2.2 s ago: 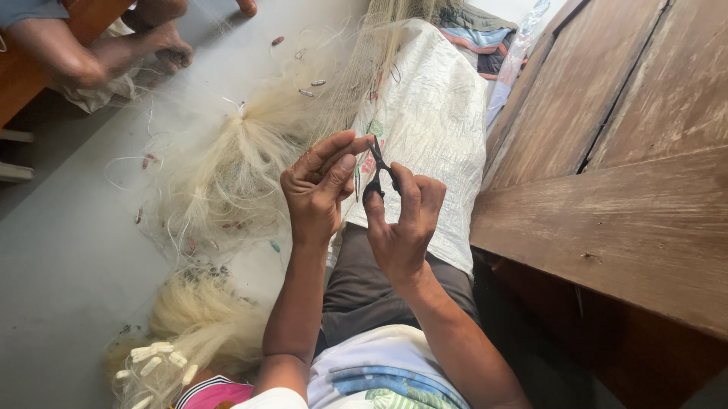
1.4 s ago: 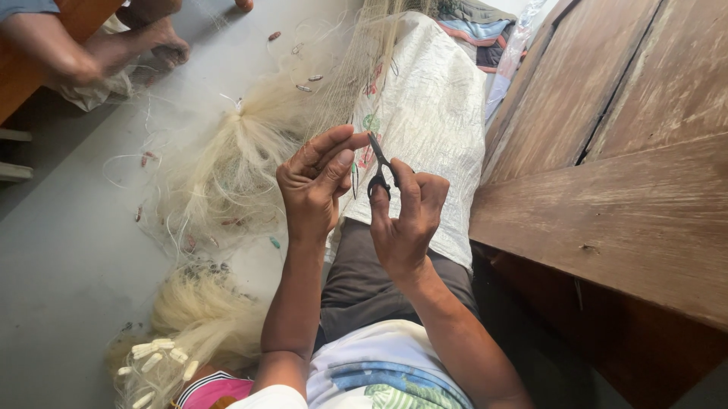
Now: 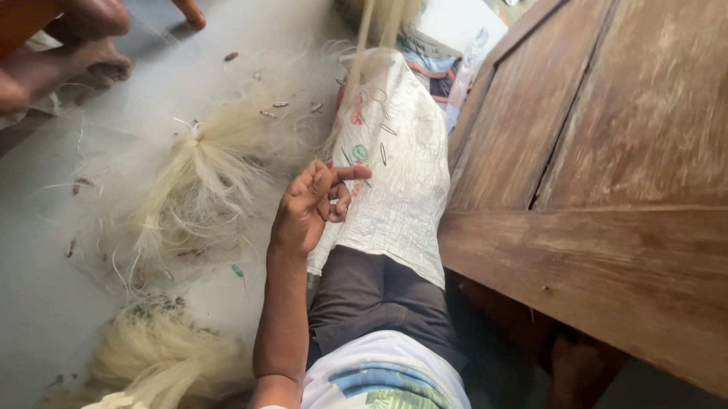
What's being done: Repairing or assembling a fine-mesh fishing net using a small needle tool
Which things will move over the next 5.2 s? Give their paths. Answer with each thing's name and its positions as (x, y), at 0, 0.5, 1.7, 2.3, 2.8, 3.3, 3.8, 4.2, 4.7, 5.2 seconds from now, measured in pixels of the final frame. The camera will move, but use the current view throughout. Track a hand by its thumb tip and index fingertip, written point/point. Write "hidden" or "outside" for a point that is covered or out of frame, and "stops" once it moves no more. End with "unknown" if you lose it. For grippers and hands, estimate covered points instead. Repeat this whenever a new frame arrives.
dark netting needle: hidden hidden (375, 196) (388, 217) (393, 215) (388, 215) (357, 191) (365, 182) (374, 172) (383, 162)
fine-mesh fishing net with metal rings: (350, 108) (354, 104) (328, 102) (346, 106) (346, 104) (347, 108) stops
left hand: (325, 174)/(328, 183) (332, 175)/(328, 185) (315, 175)/(302, 183) (320, 174)/(314, 176) (333, 179)/(337, 175) (344, 183)/(344, 177) (341, 180)/(345, 175) (334, 176)/(340, 172) (329, 176)/(337, 170) (339, 182)/(346, 177)
right hand: (565, 340)/(589, 337) (527, 306)/(548, 294) (373, 193)/(371, 187) (378, 214)/(378, 213) (384, 213)/(385, 211) (381, 207)/(377, 204) (358, 197)/(346, 165) (373, 194)/(359, 178) (307, 188)/(282, 159) (392, 147)/(370, 150)

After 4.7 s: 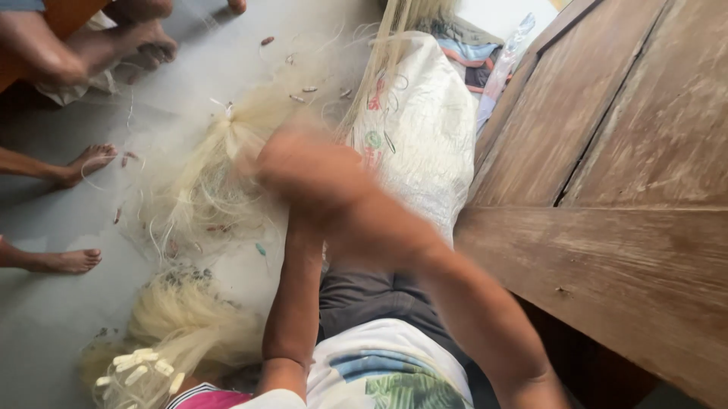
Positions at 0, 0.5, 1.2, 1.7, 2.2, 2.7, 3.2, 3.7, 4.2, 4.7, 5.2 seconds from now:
dark netting needle: (391, 160) (401, 150) (387, 132) (431, 145) (392, 173) (407, 167) (405, 179) (393, 181) (421, 190) (451, 233) (457, 243)
left hand: (344, 161)/(353, 156) (355, 169)/(362, 164) (362, 167)/(360, 160) (362, 169)/(362, 165) (362, 171)/(361, 166) (366, 174)/(364, 165) (365, 170)/(364, 161) stops
right hand: (318, 172)/(294, 139) (413, 135)/(389, 137) (409, 121)/(374, 124) (410, 143)/(397, 131) (369, 166)/(366, 169) (379, 160)/(376, 167) (372, 169)/(373, 173) (363, 167)/(365, 173) (389, 175)/(391, 183) (421, 218)/(420, 224) (429, 228)/(428, 234)

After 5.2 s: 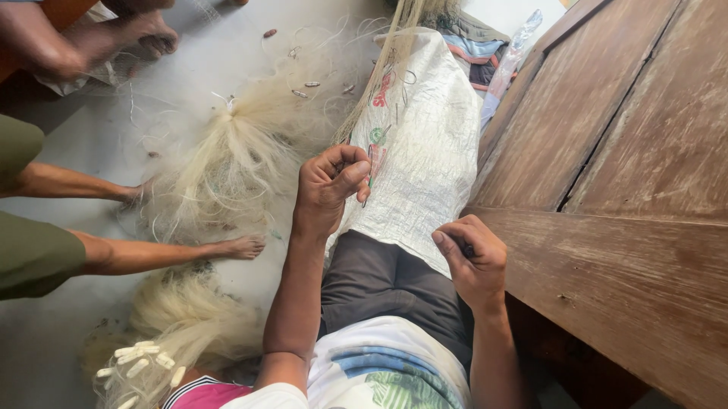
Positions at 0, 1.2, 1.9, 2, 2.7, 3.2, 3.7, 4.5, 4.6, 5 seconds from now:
dark netting needle: (464, 247) (388, 170) (371, 161) (370, 158) (400, 197) (415, 189) (473, 235) (468, 278) (480, 268) (500, 151)
left hand: (368, 166)/(366, 163) (362, 168)/(362, 166) (371, 164)/(374, 165) (370, 160)/(377, 165) (370, 167)/(370, 169) (371, 168)/(371, 170) (369, 166)/(371, 169) (375, 175)/(380, 173) (374, 175)/(377, 174) (356, 166)/(359, 169)
right hand: (435, 231)/(435, 237) (388, 173)/(375, 156) (367, 163)/(368, 138) (362, 160)/(357, 146) (398, 196)/(397, 188) (419, 192)/(428, 164) (473, 237)/(470, 218) (448, 284)/(439, 282) (458, 273)/(452, 271) (496, 157)/(487, 155)

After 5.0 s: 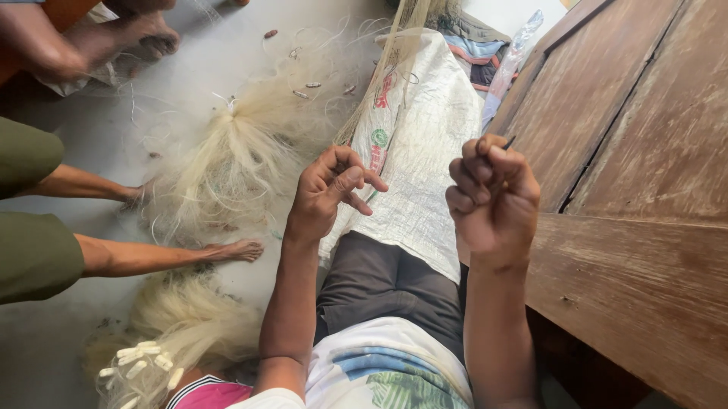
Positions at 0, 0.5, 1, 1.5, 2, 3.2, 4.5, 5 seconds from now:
dark netting needle: (500, 150) (493, 150) (442, 163) (398, 175) (390, 175) (362, 171) (401, 178) (399, 172)
fine-mesh fishing net with metal rings: (375, 90) (378, 90) (378, 90) (385, 94) (383, 91) (387, 87) (396, 89) (393, 91)
left hand: (357, 165)/(360, 169) (378, 183)/(364, 182) (363, 166)/(370, 175) (360, 155)/(364, 177) (361, 157)/(364, 179) (368, 173)/(377, 177) (364, 149)/(368, 178) (376, 151)/(380, 179)
right hand: (497, 156)/(487, 154) (476, 161)/(467, 158) (389, 126)/(381, 99) (411, 178)/(396, 167) (403, 174)/(396, 169) (355, 172)/(350, 161) (403, 176)/(397, 172) (405, 169)/(403, 167)

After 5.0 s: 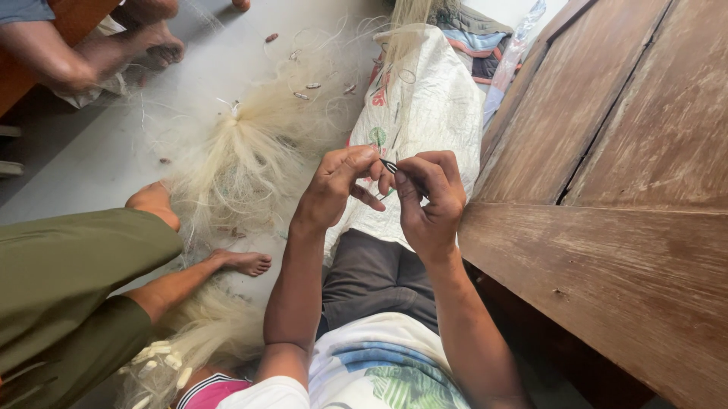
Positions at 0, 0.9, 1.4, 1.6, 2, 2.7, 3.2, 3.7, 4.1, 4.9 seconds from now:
dark netting needle: (394, 169) (411, 151) (385, 152) (404, 143) (464, 162) (459, 168) (450, 247) (439, 281) (426, 294) (383, 207)
fine-mesh fishing net with metal rings: (387, 87) (388, 86) (385, 88) (386, 91) (387, 83) (386, 86) (392, 91) (394, 94) (388, 111) (379, 106)
left hand: (371, 148)/(377, 177) (378, 158)/(386, 175) (378, 162)/(386, 175) (374, 166)/(383, 180) (360, 175)/(362, 183) (356, 173)/(353, 185) (368, 182)/(364, 192) (364, 195)/(366, 199) (354, 219)/(350, 225) (349, 191)/(353, 197)
right hand: (401, 166)/(397, 164) (398, 148)/(400, 140) (370, 161)/(374, 129) (401, 149)/(396, 142) (440, 169)/(444, 151) (442, 159)/(447, 163) (430, 234)/(430, 238) (422, 282)/(419, 275) (413, 296)/(406, 290) (386, 211)/(383, 200)

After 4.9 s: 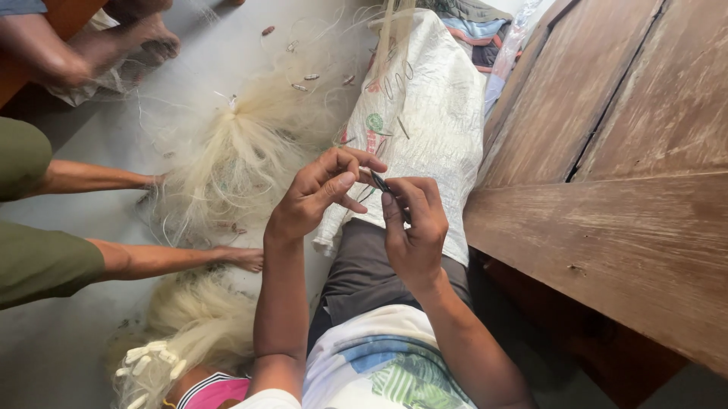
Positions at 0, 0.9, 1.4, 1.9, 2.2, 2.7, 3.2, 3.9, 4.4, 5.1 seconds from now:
dark netting needle: (384, 187) (377, 178) (370, 145) (332, 37) (401, 159) (224, 111) (399, 150) (378, 176) (353, 197) (517, 162)
fine-mesh fishing net with metal rings: (378, 84) (370, 86) (378, 85) (371, 104) (366, 90) (378, 65) (371, 86) stops
left hand: (349, 172)/(353, 179) (347, 168)/(354, 174) (366, 180)/(369, 175) (360, 184)/(361, 175) (347, 184)/(347, 179) (368, 190)/(365, 179) (352, 159)/(367, 171) (353, 152)/(350, 178) (367, 144)/(373, 163) (366, 175)/(354, 172)
right hand: (387, 191)/(384, 179) (379, 182)/(388, 155) (359, 148)/(367, 137) (344, 68)/(345, 43) (410, 157)/(392, 151) (247, 131)/(233, 111) (408, 148)/(391, 148) (384, 167)/(379, 169) (370, 190)/(357, 184) (494, 161)/(480, 147)

